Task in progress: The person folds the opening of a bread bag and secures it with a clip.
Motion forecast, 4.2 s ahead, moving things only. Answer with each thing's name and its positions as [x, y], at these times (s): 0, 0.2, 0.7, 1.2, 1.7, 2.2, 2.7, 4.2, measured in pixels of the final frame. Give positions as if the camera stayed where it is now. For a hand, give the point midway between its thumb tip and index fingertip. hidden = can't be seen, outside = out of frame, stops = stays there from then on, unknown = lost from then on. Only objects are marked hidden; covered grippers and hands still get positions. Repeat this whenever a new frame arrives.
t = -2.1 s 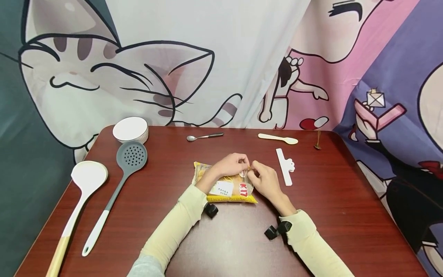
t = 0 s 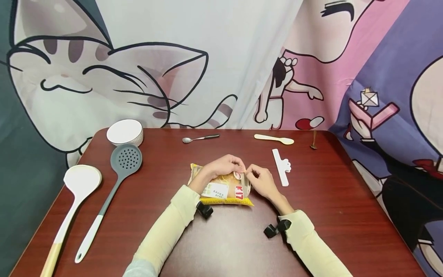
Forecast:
left hand: [244, 173] [244, 172] [244, 171] [240, 168] [240, 169] [240, 171] [239, 168] [234, 169]

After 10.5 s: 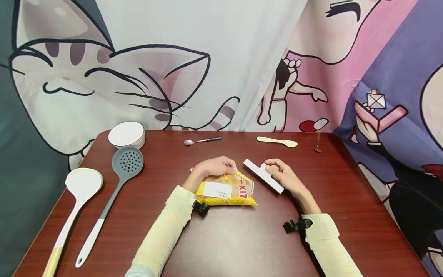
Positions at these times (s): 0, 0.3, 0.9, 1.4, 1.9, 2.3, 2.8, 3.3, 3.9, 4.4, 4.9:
white plastic bag clip: [263, 175] [259, 177] [259, 178] [256, 179] [250, 177] [249, 177] [247, 177] [248, 178] [243, 176] stops
left hand: [235, 174] [235, 175] [234, 175] [233, 170] [234, 170] [234, 166] [232, 165] [230, 164] [233, 166] [232, 164] [222, 168]
right hand: [265, 168] [259, 170] [263, 170] [261, 172] [255, 170] [255, 170] [253, 171] [253, 170] [247, 167] [252, 166] [253, 166]

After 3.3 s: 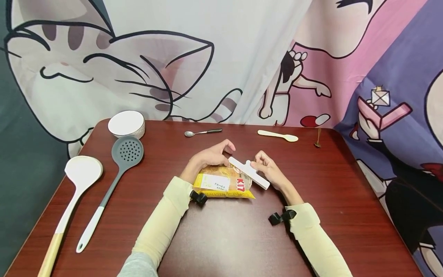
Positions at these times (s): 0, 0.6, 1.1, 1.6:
left hand: [231, 158] [234, 159] [233, 158] [223, 162]

